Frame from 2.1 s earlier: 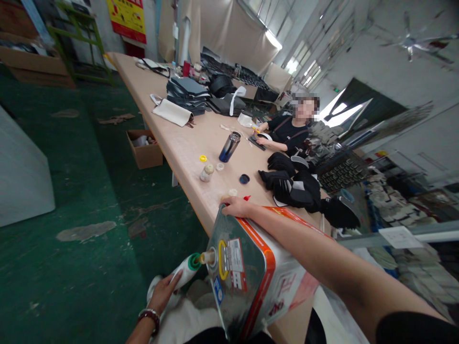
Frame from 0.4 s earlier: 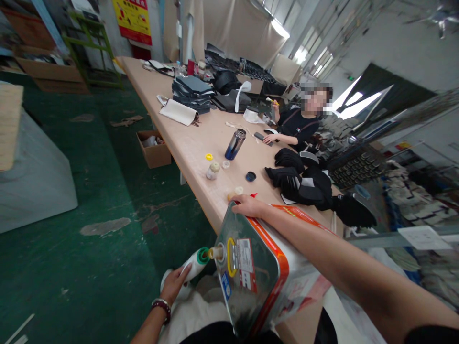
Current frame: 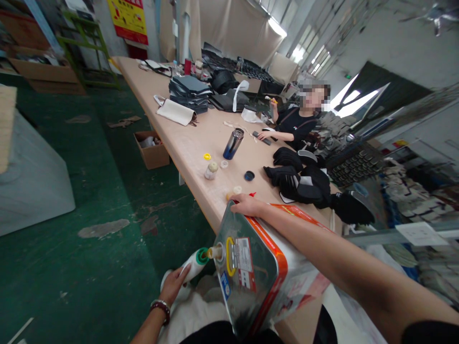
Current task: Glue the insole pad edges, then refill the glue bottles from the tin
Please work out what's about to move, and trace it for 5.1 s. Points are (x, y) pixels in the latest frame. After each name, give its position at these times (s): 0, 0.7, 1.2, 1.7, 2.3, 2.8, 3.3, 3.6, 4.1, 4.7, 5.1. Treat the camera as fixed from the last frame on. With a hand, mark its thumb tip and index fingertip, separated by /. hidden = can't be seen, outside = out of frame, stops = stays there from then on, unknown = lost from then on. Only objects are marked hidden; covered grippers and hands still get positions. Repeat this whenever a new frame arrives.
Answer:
large orange and silver glue tin: (270, 268) (270, 267) (270, 266) (271, 266) (271, 264) (271, 261) (270, 263) (271, 262) (271, 258) (271, 261) (273, 263)

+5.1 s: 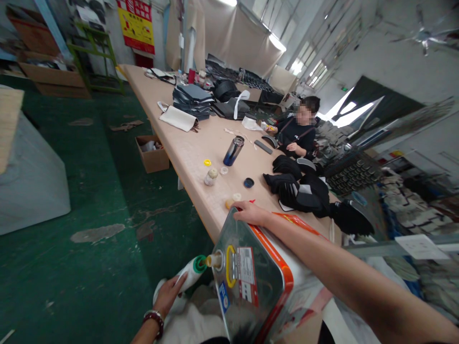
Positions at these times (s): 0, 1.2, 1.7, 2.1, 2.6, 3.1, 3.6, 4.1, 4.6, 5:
right hand: (236, 217)/(230, 213) (236, 216)/(232, 212) (238, 215)/(231, 212) (239, 215)/(232, 212) (241, 215)/(233, 212) (243, 215)/(234, 212) (245, 214)/(235, 211) (245, 214)/(235, 211) (242, 214)/(233, 213) (240, 215)/(231, 213)

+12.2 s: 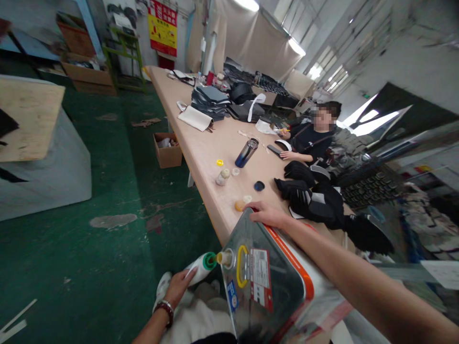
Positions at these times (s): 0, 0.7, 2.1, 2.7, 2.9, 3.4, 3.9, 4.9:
white plastic bottle with green neck: (198, 269) (201, 267) (206, 261) (202, 265) (202, 263) (204, 261) (202, 256) (189, 258)
large orange and silver glue tin: (286, 277) (287, 283) (297, 288) (289, 281) (287, 279) (293, 283) (293, 281) (292, 278)
left hand: (198, 268)/(194, 284) (199, 266)/(196, 282) (205, 260)/(200, 275) (202, 262)/(199, 276) (203, 261)/(199, 276) (204, 259)/(202, 272) (202, 255)/(199, 267) (196, 260)/(195, 264)
right hand: (253, 219)/(245, 216) (258, 218)/(248, 212) (276, 222)/(263, 213) (268, 221)/(256, 212) (267, 220)/(256, 211) (273, 221)/(261, 212) stops

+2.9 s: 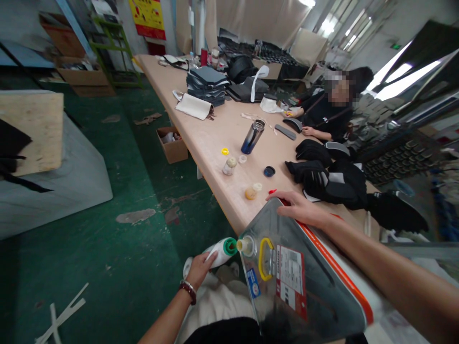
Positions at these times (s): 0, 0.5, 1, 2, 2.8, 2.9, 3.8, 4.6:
white plastic bottle with green neck: (217, 254) (218, 252) (215, 248) (202, 251) (212, 239) (206, 237) (203, 202) (258, 166)
large orange and silver glue tin: (306, 272) (312, 277) (313, 275) (311, 271) (314, 273) (316, 273) (327, 257) (347, 234)
left hand: (217, 252)/(215, 266) (218, 250)/(217, 261) (215, 247)/(213, 258) (210, 253)/(210, 255) (211, 242)/(213, 238) (203, 229)/(203, 243) (196, 193)/(196, 205) (253, 157)/(255, 168)
right hand: (279, 211)/(266, 201) (286, 212)/(272, 202) (287, 210)/(273, 201) (287, 209)/(273, 199) (289, 209)/(275, 199) (291, 209)/(277, 200) (302, 213)/(285, 199) (321, 217)/(300, 197)

